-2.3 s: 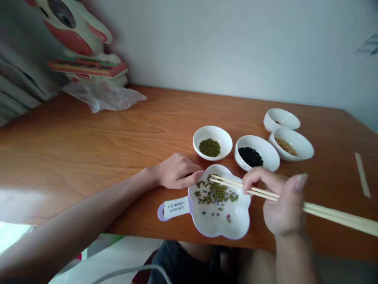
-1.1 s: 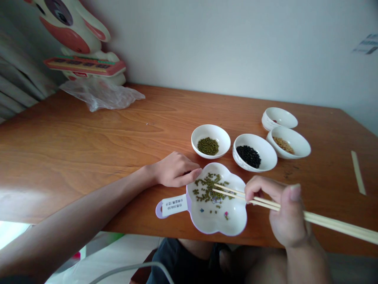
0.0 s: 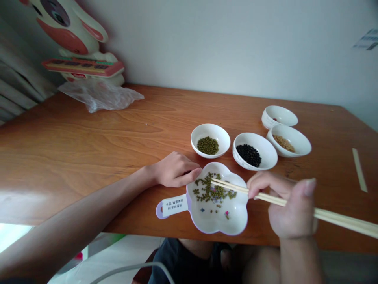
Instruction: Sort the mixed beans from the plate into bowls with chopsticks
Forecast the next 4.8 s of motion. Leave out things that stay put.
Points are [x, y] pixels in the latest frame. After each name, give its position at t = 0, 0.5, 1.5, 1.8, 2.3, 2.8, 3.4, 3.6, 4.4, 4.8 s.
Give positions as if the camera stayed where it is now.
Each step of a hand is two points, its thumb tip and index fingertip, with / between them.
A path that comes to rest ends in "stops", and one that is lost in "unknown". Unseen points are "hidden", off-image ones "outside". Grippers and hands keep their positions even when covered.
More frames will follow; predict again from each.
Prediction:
pair of wooden chopsticks: [282, 203] [288, 195] [280, 212] [282, 213] [277, 211] [275, 210] [277, 210] [284, 193] [291, 213] [288, 216]
right hand: [309, 184]/[252, 203] [348, 176]/[258, 193] [288, 195]/[253, 213] [307, 200]/[257, 213] [289, 193]/[251, 212] [282, 192]/[248, 210] [293, 191]/[250, 210] [337, 172]/[255, 190] [290, 186]/[255, 214] [289, 192]/[256, 217]

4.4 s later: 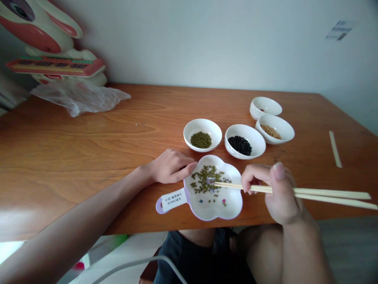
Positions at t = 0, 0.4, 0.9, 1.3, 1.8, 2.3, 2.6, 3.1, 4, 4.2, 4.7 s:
pair of wooden chopsticks: [278, 191] [276, 194] [276, 198] [275, 198] [277, 192] [277, 172] [274, 198] [274, 200] [276, 192] [276, 196] [269, 195]
right hand: [276, 167]/[249, 197] [275, 173]/[249, 199] [271, 176]/[248, 201] [270, 177]/[248, 200] [290, 168]/[252, 196] [309, 146]/[246, 171] [285, 182]/[248, 201] [277, 184]/[245, 204] [311, 176]/[262, 197] [303, 185]/[257, 199] [277, 181]/[250, 200]

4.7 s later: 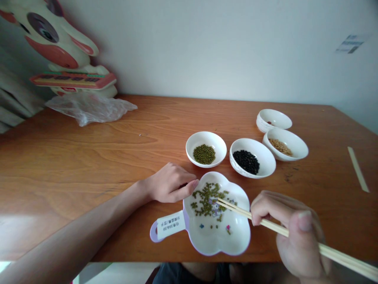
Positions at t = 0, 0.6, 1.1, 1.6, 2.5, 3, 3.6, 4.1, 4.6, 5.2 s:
pair of wooden chopsticks: [285, 232] [286, 232] [283, 231] [287, 236] [294, 229] [283, 213] [265, 224] [257, 220] [245, 207] [267, 215]
left hand: [196, 185]/[183, 191] [196, 185]/[184, 191] [196, 185]/[184, 191] [196, 185]/[184, 191] [196, 185]/[184, 191] [197, 185]/[185, 191] [198, 185]/[185, 191] [199, 184]/[187, 190] [203, 179]/[187, 188] [199, 179]/[187, 189]
right hand: [295, 216]/[260, 233] [311, 222]/[258, 229] [300, 220]/[254, 229] [302, 230]/[258, 231] [344, 222]/[265, 228] [341, 194]/[253, 207] [261, 203]/[230, 221] [253, 196]/[228, 218] [254, 189]/[229, 206] [287, 198]/[242, 216]

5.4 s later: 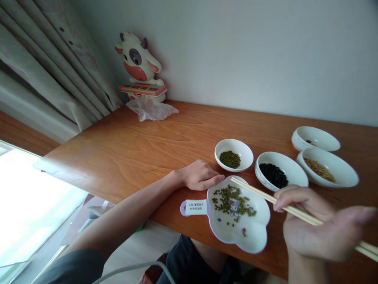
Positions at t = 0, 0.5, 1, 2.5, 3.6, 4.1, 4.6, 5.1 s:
pair of wooden chopsticks: [300, 215] [328, 232] [322, 238] [312, 227] [306, 233] [297, 232] [311, 207] [319, 221]
right hand: [374, 210]/[279, 210] [374, 219]/[297, 230] [332, 214]/[287, 233] [346, 208]/[286, 226] [326, 216]/[280, 233] [293, 206]/[270, 232] outside/[289, 203] [365, 209]/[288, 218]

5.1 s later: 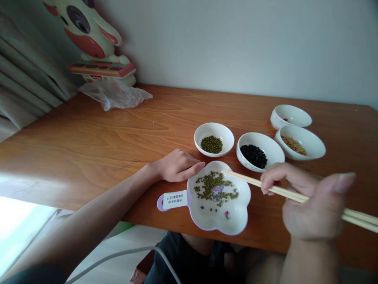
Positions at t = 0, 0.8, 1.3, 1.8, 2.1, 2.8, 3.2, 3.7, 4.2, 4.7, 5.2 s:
pair of wooden chopsticks: [294, 196] [279, 204] [278, 203] [278, 202] [283, 197] [280, 199] [281, 200] [277, 198] [279, 200] [283, 203] [284, 204]
right hand: [339, 179]/[266, 197] [278, 179]/[248, 203] [279, 180]/[247, 201] [276, 177]/[247, 202] [323, 177]/[257, 196] [296, 179]/[249, 197] [281, 175]/[245, 194] [276, 172]/[243, 193] [276, 175]/[244, 194] [285, 179]/[246, 196] [284, 179]/[246, 196]

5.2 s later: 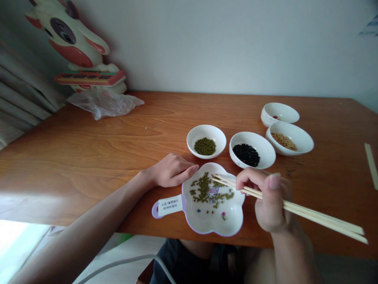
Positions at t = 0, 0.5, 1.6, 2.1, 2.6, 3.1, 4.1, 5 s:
pair of wooden chopsticks: [274, 201] [272, 199] [273, 196] [262, 195] [264, 196] [262, 197] [286, 183] [261, 199]
right hand: [272, 176]/[240, 196] [270, 174]/[239, 197] [275, 172]/[240, 194] [260, 170]/[233, 194] [260, 172]/[234, 196] [258, 173]/[233, 195] [325, 162]/[249, 175] [256, 178]/[233, 196]

